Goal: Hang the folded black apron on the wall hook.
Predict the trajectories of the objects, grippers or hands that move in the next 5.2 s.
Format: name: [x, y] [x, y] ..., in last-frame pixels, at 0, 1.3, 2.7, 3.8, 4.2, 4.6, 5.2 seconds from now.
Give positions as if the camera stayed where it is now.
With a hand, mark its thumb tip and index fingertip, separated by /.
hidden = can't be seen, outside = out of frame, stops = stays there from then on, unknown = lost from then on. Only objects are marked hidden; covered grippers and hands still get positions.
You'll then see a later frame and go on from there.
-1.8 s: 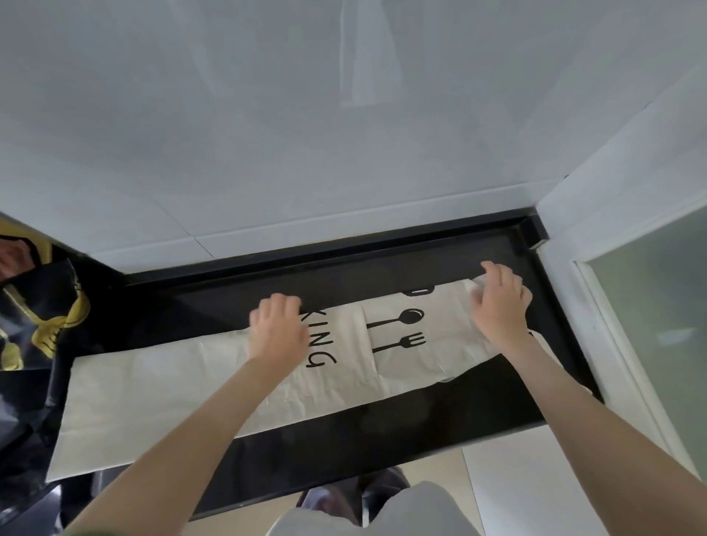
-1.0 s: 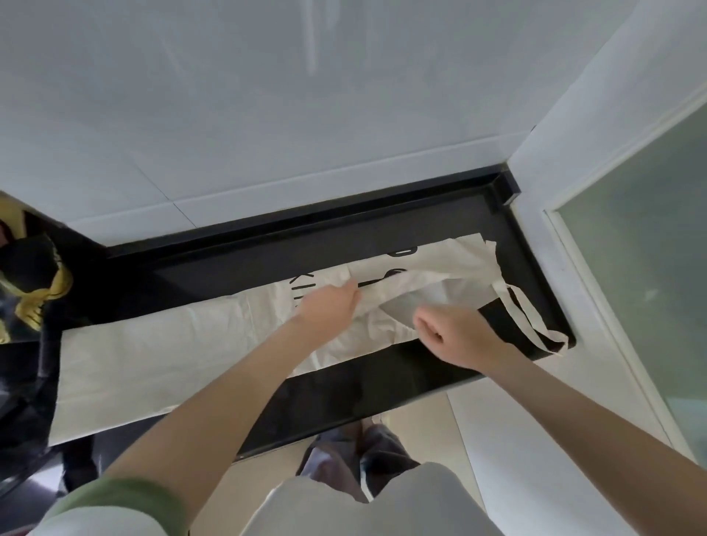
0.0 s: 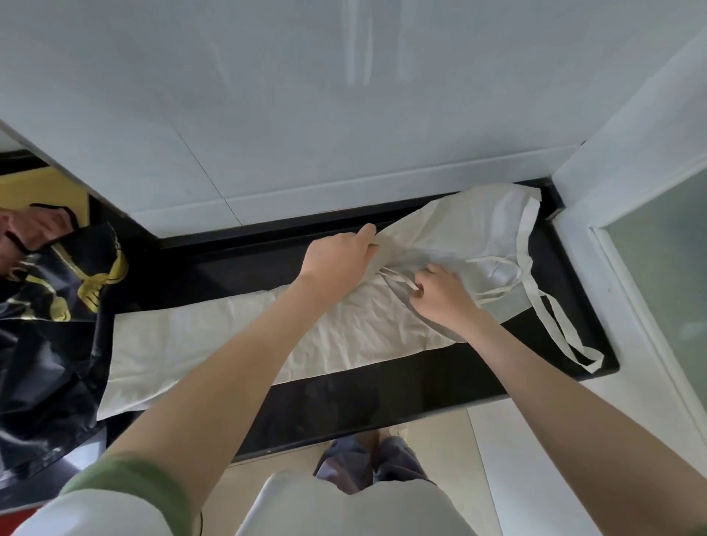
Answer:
white printed apron: [331, 320] [320, 324] [302, 322] [327, 309] [330, 320] [336, 320] [332, 325]
left hand: [371, 239]/[360, 238] [412, 332]/[437, 303] [367, 311]/[353, 273] [416, 287]/[421, 255] [430, 305]/[426, 275] [477, 331]/[470, 302] [468, 339]/[474, 316]
right hand: [416, 291]/[420, 294] [485, 248]/[510, 232] [428, 294]/[437, 279] [496, 217]/[497, 231] [519, 274]/[541, 262] [550, 323]/[555, 329] [598, 266]/[591, 266]

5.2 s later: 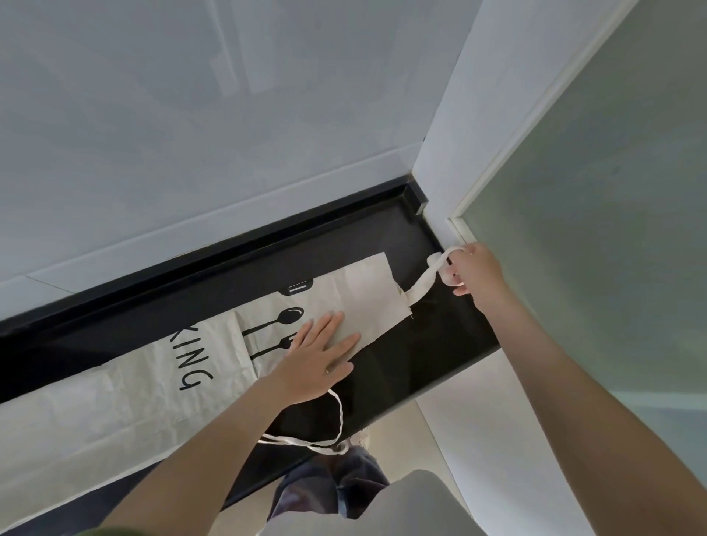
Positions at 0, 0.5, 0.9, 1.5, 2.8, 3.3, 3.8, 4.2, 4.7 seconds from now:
white printed apron: [199, 385] [208, 375] [213, 374] [198, 376] [176, 392] [133, 407] [138, 410] [134, 407] [133, 407]
left hand: [350, 358]/[358, 329] [388, 333]/[388, 301] [385, 317]/[405, 303] [346, 320]/[371, 303] [298, 310]/[294, 311] [216, 319]/[228, 325] [163, 383]/[167, 389] [265, 351]/[244, 335] [270, 363]/[276, 362]
right hand: [455, 257]/[451, 257] [455, 256]/[448, 249] [409, 303]/[406, 270] [392, 290]/[393, 279] [349, 296]/[348, 297] [313, 307]/[312, 289] [299, 350]/[300, 309] [322, 340]/[303, 309] [351, 339]/[327, 309]

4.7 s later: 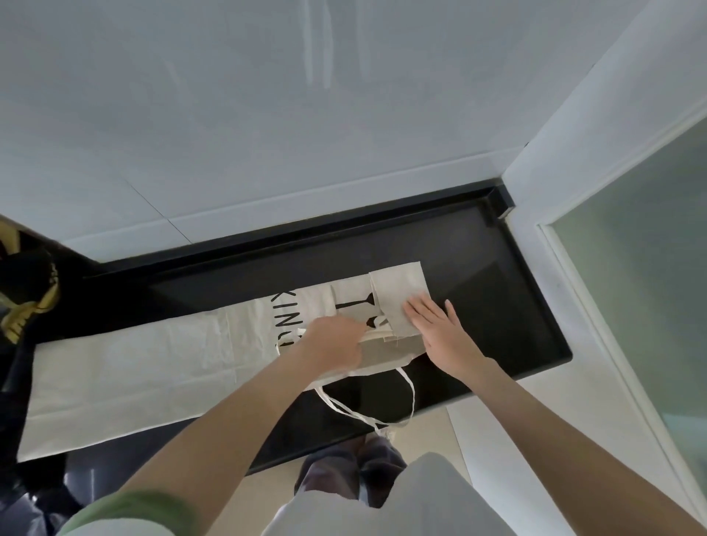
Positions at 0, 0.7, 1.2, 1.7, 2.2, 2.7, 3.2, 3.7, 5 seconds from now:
white printed apron: [232, 353] [241, 354] [238, 356] [220, 363] [220, 358] [232, 360] [226, 364] [233, 361] [247, 365]
left hand: [355, 335]/[358, 336] [308, 359]/[306, 345] [385, 333]/[387, 329] [352, 315]/[361, 320] [341, 315]/[352, 310] [334, 330]/[344, 324] [330, 320]/[322, 282] [345, 334]/[329, 300] [313, 325]/[317, 327]
right hand: [426, 328]/[407, 296] [415, 339]/[408, 307] [418, 320]/[422, 322] [364, 324]/[357, 326] [370, 354]/[383, 306] [389, 370]/[382, 323] [368, 362]/[361, 326] [373, 323]/[376, 319] [340, 337]/[333, 307]

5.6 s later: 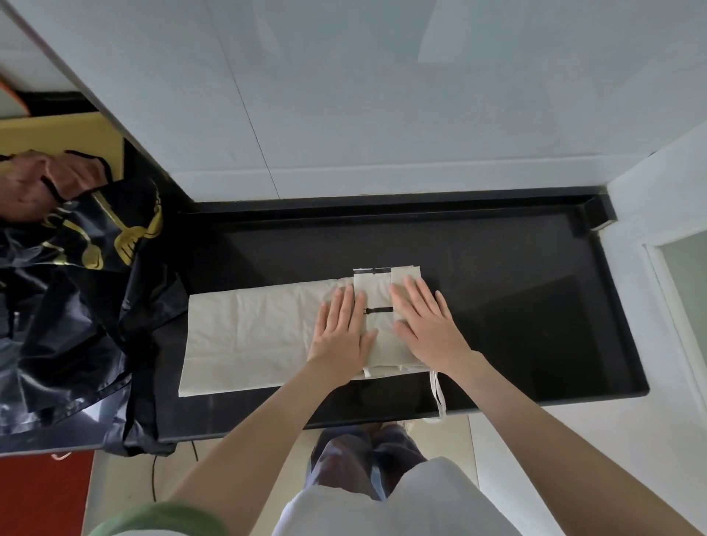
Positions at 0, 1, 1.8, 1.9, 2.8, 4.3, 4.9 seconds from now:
white printed apron: [307, 332] [310, 320] [310, 317] [310, 317] [314, 319] [280, 333] [303, 319]
left hand: [375, 327]/[359, 293] [380, 293]/[345, 262] [372, 294]/[352, 263] [372, 297]/[353, 264] [386, 314]/[374, 274] [289, 305]/[290, 317] [325, 301]/[315, 304]
right hand: [398, 316]/[397, 281] [427, 309]/[436, 318] [431, 338]/[436, 345] [437, 340]/[442, 347] [402, 288]/[398, 299] [316, 300]/[331, 262] [353, 292]/[348, 279]

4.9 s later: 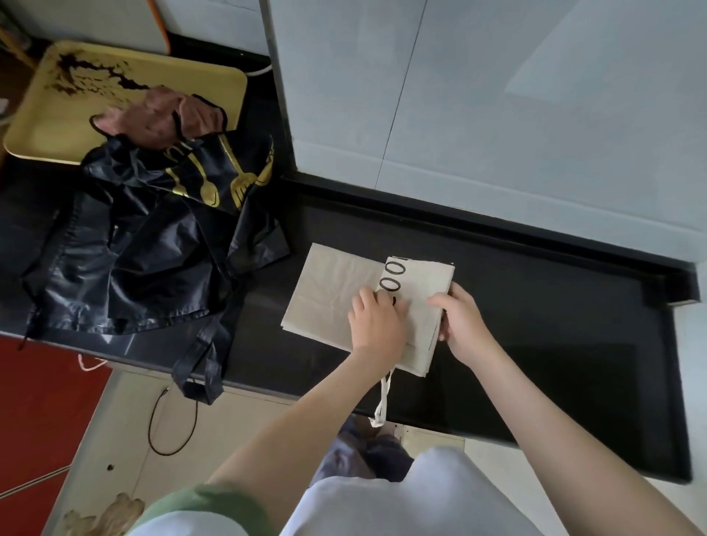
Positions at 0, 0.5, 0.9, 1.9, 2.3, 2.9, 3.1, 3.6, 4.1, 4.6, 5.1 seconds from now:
white printed apron: [370, 308] [385, 313] [383, 316] [459, 264] [502, 305] [511, 273] [522, 254] [571, 200] [606, 146] [580, 156] [595, 178]
left hand: [398, 298]/[382, 298] [379, 291]/[370, 302] [360, 311]/[337, 307] [436, 258]/[442, 240] [451, 280]/[485, 288] [432, 246]/[490, 269] [494, 215]/[500, 191] [553, 216]/[562, 221] [588, 158]/[604, 159] [578, 186]/[582, 169] [554, 201]/[575, 173]
right hand: [427, 297]/[424, 284] [401, 319]/[391, 306] [396, 321]/[408, 287] [476, 271]/[462, 255] [523, 288]/[551, 288] [533, 279]/[502, 265] [543, 258]/[520, 249] [674, 180]/[560, 192] [598, 205]/[563, 223] [596, 233]/[582, 246] [649, 234]/[644, 272]

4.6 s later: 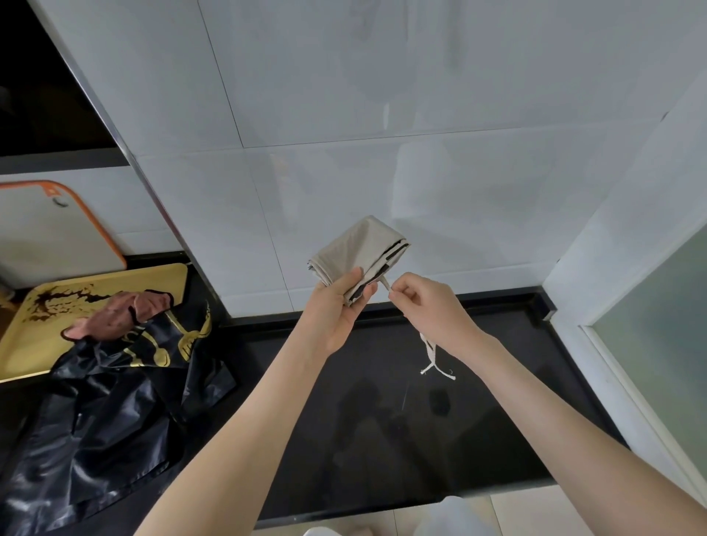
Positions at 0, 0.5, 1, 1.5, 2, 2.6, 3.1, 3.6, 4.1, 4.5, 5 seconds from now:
white printed apron: [359, 256] [369, 265] [358, 262] [352, 268] [392, 311] [416, 375] [415, 381] stops
left hand: [364, 271]/[366, 262] [361, 282]/[367, 265] [359, 275]/[360, 259] [353, 282]/[352, 266] [354, 343]/[396, 305] [412, 415]/[407, 372] [370, 369]/[377, 377] [375, 326]/[383, 347] [424, 370]/[439, 378] stops
right hand: [392, 292]/[390, 301] [409, 283]/[410, 304] [401, 304]/[393, 297] [399, 289]/[397, 296] [423, 298]/[415, 301] [421, 379]/[413, 353] [422, 395]/[412, 354] [423, 397]/[412, 357] [440, 383]/[431, 396] [440, 337]/[434, 347] [431, 385]/[442, 392]

